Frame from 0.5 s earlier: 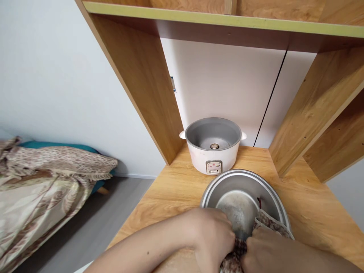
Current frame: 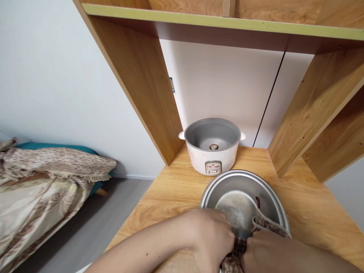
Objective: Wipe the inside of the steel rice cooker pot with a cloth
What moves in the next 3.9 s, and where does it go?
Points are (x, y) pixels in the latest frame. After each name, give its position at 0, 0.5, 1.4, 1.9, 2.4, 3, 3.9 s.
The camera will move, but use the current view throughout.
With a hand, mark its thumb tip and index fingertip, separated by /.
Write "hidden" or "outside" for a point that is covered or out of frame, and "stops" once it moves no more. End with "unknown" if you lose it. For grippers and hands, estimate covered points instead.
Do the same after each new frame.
left hand: outside/(207, 265) outside/(207, 263) outside/(207, 267) outside/(208, 261) outside/(210, 257) outside/(210, 256) outside/(206, 267)
right hand: outside outside outside outside/(245, 272) outside (235, 269)/outside (237, 272)/outside

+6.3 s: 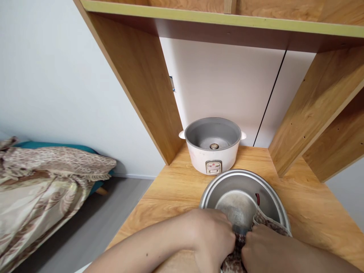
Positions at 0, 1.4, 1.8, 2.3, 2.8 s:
left hand: outside/(211, 255) outside/(207, 264) outside/(208, 264) outside/(207, 265) outside/(211, 258)

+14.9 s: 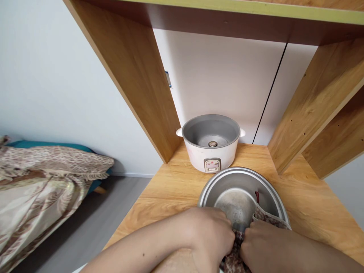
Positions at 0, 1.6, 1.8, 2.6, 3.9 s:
left hand: outside/(205, 265) outside/(208, 261) outside/(205, 264) outside/(204, 264) outside/(211, 255)

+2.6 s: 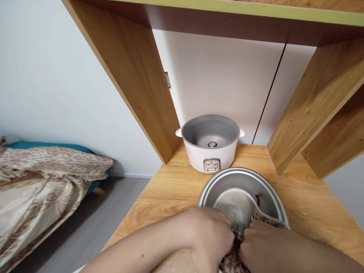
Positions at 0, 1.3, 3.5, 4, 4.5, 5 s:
left hand: outside/(204, 265) outside/(210, 255) outside/(207, 260) outside/(206, 265) stops
right hand: outside/(250, 271) outside/(252, 272) outside outside unknown

